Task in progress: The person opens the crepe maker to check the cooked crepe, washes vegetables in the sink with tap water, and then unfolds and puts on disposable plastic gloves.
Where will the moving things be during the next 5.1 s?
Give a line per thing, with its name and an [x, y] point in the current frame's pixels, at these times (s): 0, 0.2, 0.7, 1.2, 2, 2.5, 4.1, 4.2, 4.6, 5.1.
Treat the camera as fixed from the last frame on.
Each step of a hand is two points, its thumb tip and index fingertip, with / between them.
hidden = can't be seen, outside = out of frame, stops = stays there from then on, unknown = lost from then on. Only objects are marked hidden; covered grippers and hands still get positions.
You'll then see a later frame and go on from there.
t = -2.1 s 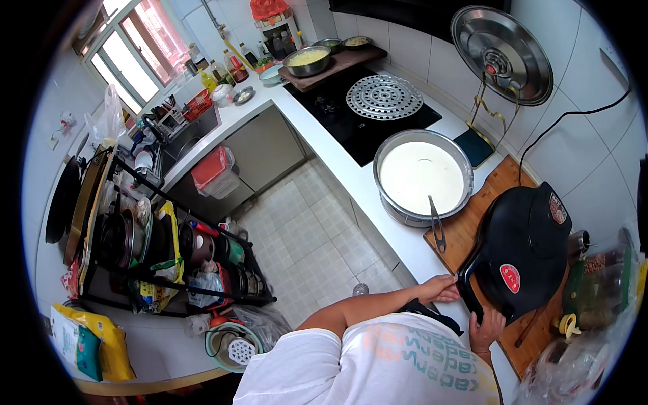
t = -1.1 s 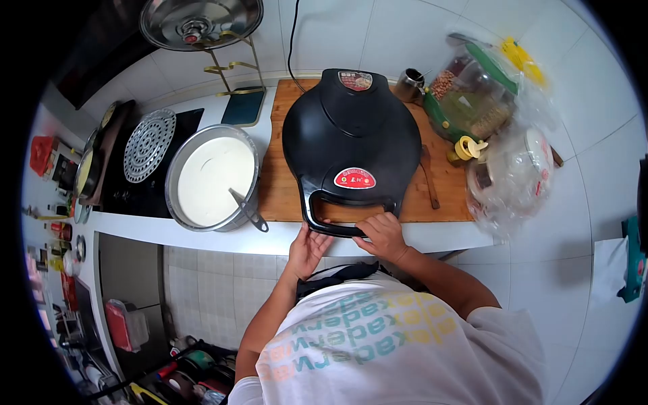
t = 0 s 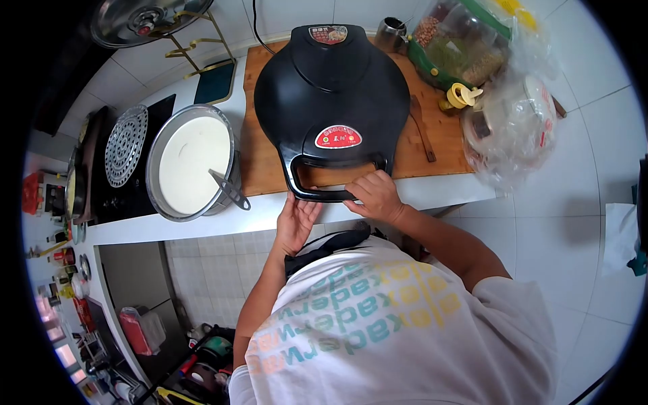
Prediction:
right hand: [350, 201]/[352, 189] [350, 201]/[352, 189] [350, 201]/[352, 189] [305, 264]/[290, 255] [114, 300]/[120, 305] [58, 300]/[55, 290] unknown

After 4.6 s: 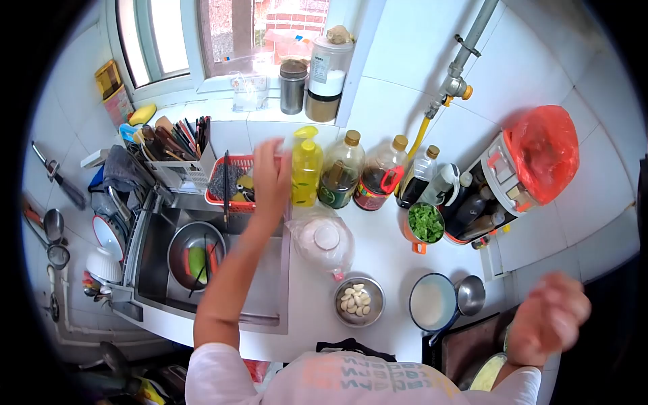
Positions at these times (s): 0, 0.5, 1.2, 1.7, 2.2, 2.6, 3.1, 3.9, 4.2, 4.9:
left hand: [289, 154]/[283, 144] [334, 54]/[329, 46] [295, 54]/[283, 40] [278, 44]/[276, 48] [291, 26]/[289, 29] [292, 36]/[288, 38] [301, 75]/[290, 56] [295, 87]/[289, 70] [296, 87]/[290, 70] [300, 73]/[295, 71]
right hand: [521, 355]/[547, 312] [443, 269]/[441, 258] [429, 258]/[427, 253] [418, 257]/[416, 252] [419, 261]/[417, 257] [417, 256]/[415, 254] [416, 254]/[412, 251] [418, 266]/[416, 262] [418, 266]/[416, 262] [422, 268]/[421, 265]

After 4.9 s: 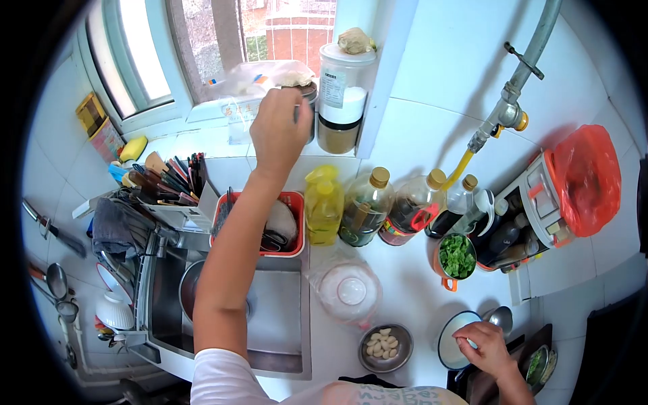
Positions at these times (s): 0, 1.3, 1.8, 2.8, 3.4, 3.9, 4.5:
large ginger chunk: [355, 40] [327, 204] [393, 360] [308, 386] [276, 377] [250, 375] [206, 352]
small ginger nub: hidden hidden hidden [309, 387] [274, 374] [263, 365] hidden
left hand: [306, 101]/[299, 99] [309, 190]/[343, 215] [382, 362]/[400, 364] outside/[305, 383] [276, 396]/[268, 373] [244, 385]/[245, 371] [198, 361]/[195, 344]
right hand: [460, 340]/[459, 337] [469, 378]/[468, 376] [439, 399]/[445, 375] [305, 392]/[308, 384] [273, 369]/[270, 374] [262, 363]/[263, 363] [205, 338]/[208, 335]

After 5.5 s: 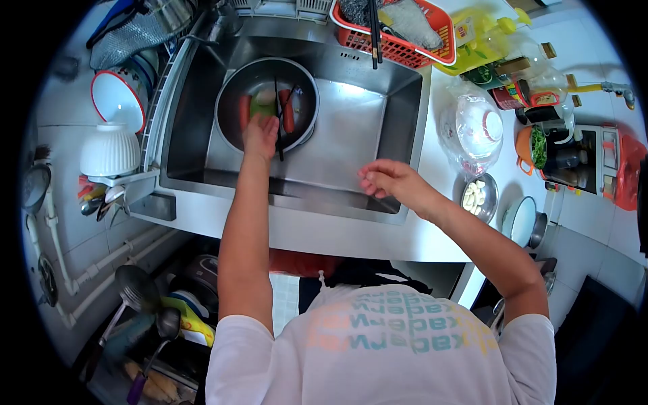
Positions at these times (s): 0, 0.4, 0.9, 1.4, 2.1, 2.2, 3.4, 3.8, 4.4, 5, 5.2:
large ginger chunk: [265, 100] [283, 88] stops
faucet lever handle: [199, 39] [199, 39] [199, 43] [193, 46] [189, 50] [189, 50] [206, 48] stops
left hand: [260, 111]/[264, 112] [226, 101]/[227, 96] [190, 28]/[188, 33] [194, 44]/[190, 44] [196, 46]/[196, 49] [197, 47]/[197, 50] [200, 36]/[205, 38] stops
right hand: [369, 174]/[361, 177] [396, 194]/[386, 194] [419, 218]/[409, 218] [422, 209]/[412, 210] [390, 205]/[380, 203] [389, 213]/[379, 211] [395, 228]/[387, 226] unknown

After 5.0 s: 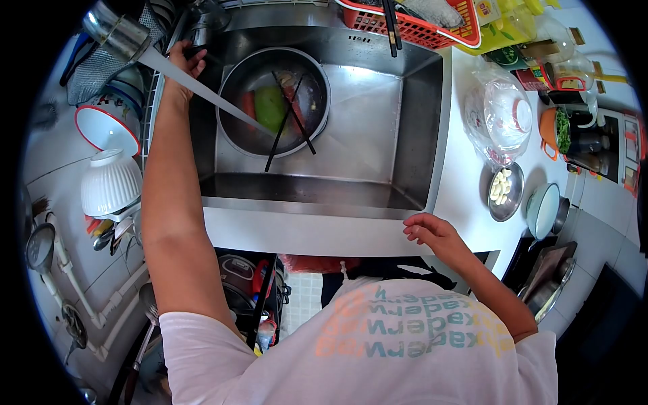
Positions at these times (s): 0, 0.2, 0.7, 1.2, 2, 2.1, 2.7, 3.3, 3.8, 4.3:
left hand: [183, 41]/[189, 42] [186, 42]/[190, 43] [184, 40]/[189, 42] [185, 32]/[187, 36] [371, 129]/[361, 106] [439, 201]/[439, 182] [459, 332]/[458, 329] [451, 373]/[450, 372] [424, 403]/[423, 403] outside
right hand: [416, 228]/[407, 226] [416, 227]/[407, 224] [412, 229]/[405, 226] [424, 233]/[417, 230] [448, 325]/[444, 320] [443, 338]/[440, 332] [417, 381]/[418, 377] [407, 393]/[407, 390] outside outside

